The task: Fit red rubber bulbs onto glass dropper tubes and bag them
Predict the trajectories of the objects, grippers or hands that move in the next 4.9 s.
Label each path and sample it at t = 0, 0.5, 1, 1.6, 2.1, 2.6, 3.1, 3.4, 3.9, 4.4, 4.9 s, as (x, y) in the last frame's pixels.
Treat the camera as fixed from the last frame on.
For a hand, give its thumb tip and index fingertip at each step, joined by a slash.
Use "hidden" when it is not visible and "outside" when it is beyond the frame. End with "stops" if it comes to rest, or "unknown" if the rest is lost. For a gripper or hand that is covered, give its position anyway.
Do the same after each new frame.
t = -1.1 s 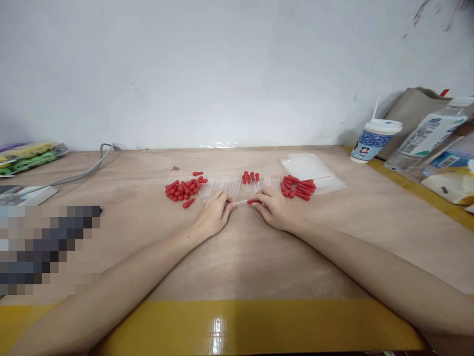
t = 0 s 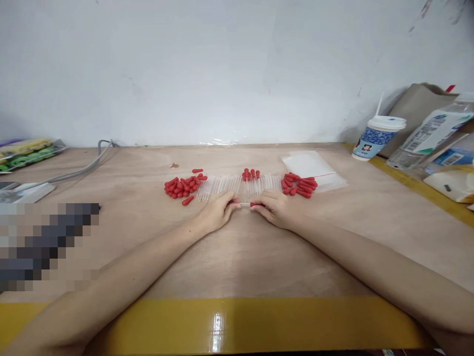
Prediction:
clear glass dropper tube: (241, 205) (243, 201) (242, 203) (242, 199) (240, 176) (244, 188) hidden hidden hidden hidden hidden
red rubber bulb: (256, 204) (261, 200) (258, 202) (257, 196) (245, 164) (244, 175) stops
clear glass dropper tube: hidden hidden hidden hidden hidden hidden hidden hidden (233, 186) (240, 192) (242, 195)
red rubber bulb: hidden hidden hidden hidden hidden hidden hidden hidden (293, 176) (257, 189) (259, 195)
left hand: (239, 203)/(236, 207) (238, 203)/(240, 202) (238, 204)/(240, 205) (236, 203)/(244, 198) (241, 179)/(244, 176) (249, 179)/(246, 175) (240, 187)/(237, 188) (241, 184)/(237, 189) (225, 193)/(229, 189) (228, 197)/(233, 195) (228, 200)/(240, 196)
right hand: (253, 206)/(252, 207) (257, 204)/(256, 202) (255, 205)/(253, 205) (258, 198)/(254, 193) (266, 190)/(263, 185) (268, 190)/(264, 186) (286, 174)/(283, 174) (292, 172)/(293, 176) (290, 175)/(291, 177) (260, 191)/(250, 188) (255, 198)/(251, 197)

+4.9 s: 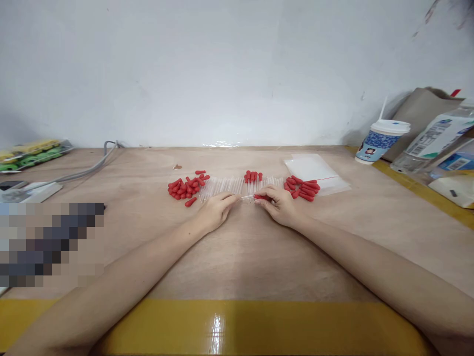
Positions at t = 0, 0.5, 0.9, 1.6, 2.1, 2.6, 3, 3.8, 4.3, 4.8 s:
clear glass dropper tube: (245, 197) (245, 204) (246, 200) (245, 205) (234, 190) (240, 191) (244, 191) (242, 192) (242, 192) hidden
red rubber bulb: (261, 197) (260, 204) (263, 200) (260, 205) (248, 180) (244, 176) stops
clear glass dropper tube: hidden hidden hidden hidden hidden hidden hidden hidden (235, 187) (244, 195)
red rubber bulb: hidden hidden hidden hidden hidden hidden hidden hidden (296, 172) (260, 191)
left hand: (231, 202)/(242, 198) (228, 206)/(243, 204) (231, 204)/(243, 201) (239, 206)/(247, 206) (230, 195)/(235, 190) (238, 181)/(240, 178) (240, 186)/(242, 188) unknown
right hand: (258, 200)/(254, 199) (260, 207)/(254, 207) (259, 203)/(257, 200) (256, 208)/(254, 208) (266, 191)/(265, 181) (277, 183)/(276, 180) (282, 178)/(282, 176) (290, 180)/(295, 183) (289, 173)/(292, 178) (263, 194)/(255, 190)

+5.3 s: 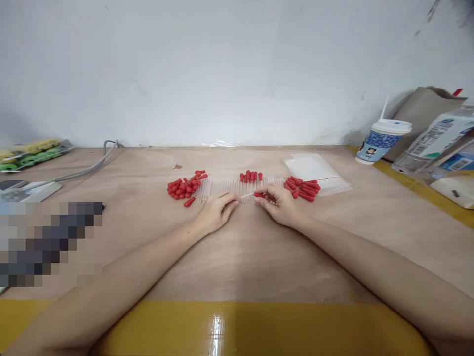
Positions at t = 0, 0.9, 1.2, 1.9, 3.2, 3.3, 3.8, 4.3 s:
left hand: (237, 202)/(242, 201) (230, 203)/(242, 201) (234, 203)/(243, 200) (240, 206)/(247, 203) (236, 201)/(237, 196) (237, 203)/(240, 194) (239, 205)/(242, 195) (233, 200)/(234, 193)
right hand: (257, 199)/(255, 196) (259, 204)/(253, 203) (260, 201)/(256, 201) (256, 203)/(253, 202) (262, 193)/(260, 194) (259, 196)/(256, 194) (255, 200)/(256, 194) (257, 209)/(261, 208)

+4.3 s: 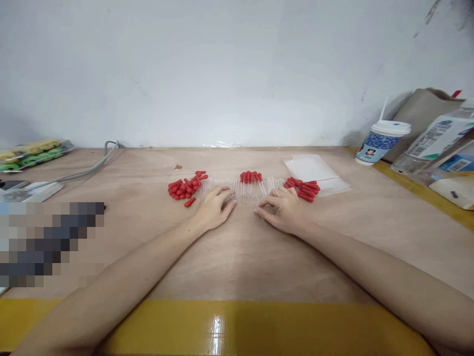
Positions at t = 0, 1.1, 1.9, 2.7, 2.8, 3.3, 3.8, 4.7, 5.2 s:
red rubber bulb: (190, 202) (236, 199) (240, 206) (241, 211) (241, 209) (236, 197) (238, 200) (238, 200) (238, 204)
left hand: (232, 200)/(234, 194) (241, 201)/(243, 199) (244, 208)/(246, 209) (244, 211)/(247, 211) (244, 211)/(247, 210) (241, 200)/(241, 195) (241, 203)/(245, 201) (243, 205)/(244, 198) (244, 208)/(244, 204)
right hand: (257, 210)/(261, 209) (260, 202)/(255, 200) (260, 204)/(252, 205) (258, 206)/(256, 213) (258, 206)/(255, 213) (257, 199)/(254, 202) (257, 201)/(254, 205) (258, 200)/(256, 207) (257, 204)/(257, 206)

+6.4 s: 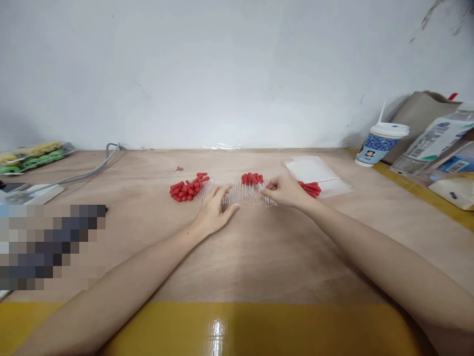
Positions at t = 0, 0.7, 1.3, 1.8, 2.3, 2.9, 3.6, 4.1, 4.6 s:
clear glass dropper tube: hidden hidden hidden hidden hidden (263, 190) (263, 194) (258, 204) (257, 205)
left hand: (238, 205)/(235, 187) (237, 207)/(238, 204) (238, 208)/(238, 204) (237, 208)/(238, 204) (237, 208)/(239, 204) (207, 183)/(203, 181) (210, 180)/(204, 184) (245, 216)/(246, 207) (245, 207)/(245, 206)
right hand: (260, 191)/(265, 198) (266, 181)/(267, 183) (259, 185)/(258, 185) (257, 190)/(260, 192) (258, 187)/(263, 192) (270, 196)/(264, 191) (272, 198)/(267, 197) (265, 203)/(261, 202) (265, 208)/(260, 207)

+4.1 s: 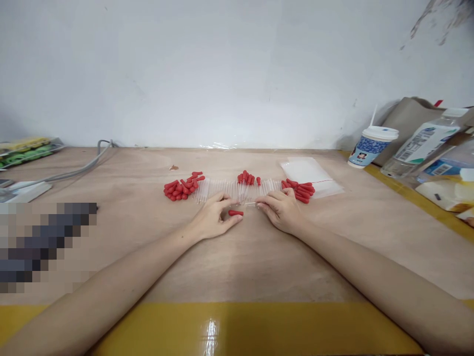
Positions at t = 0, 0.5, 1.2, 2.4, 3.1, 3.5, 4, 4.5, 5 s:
clear glass dropper tube: (253, 204) (252, 205) (251, 210) (252, 198) (251, 204) (251, 204) (253, 206) (252, 209) (271, 190)
red rubber bulb: (236, 213) (236, 204) (236, 211) (235, 199) (238, 204) (237, 204) (236, 206) (235, 209) (259, 175)
left hand: (240, 216)/(241, 207) (240, 207)/(240, 206) (243, 214)/(244, 214) (241, 205)/(238, 198) (243, 208)/(244, 206) (243, 209)/(243, 206) (243, 212)/(243, 207) (244, 213)/(245, 208) (237, 208)/(239, 198)
right hand: (260, 203)/(256, 202) (259, 208)/(255, 207) (257, 210)/(253, 212) (258, 200)/(251, 199) (255, 203)/(248, 205) (258, 204)/(252, 204) (258, 206)/(256, 209) (253, 207)/(253, 214) (269, 191)/(270, 198)

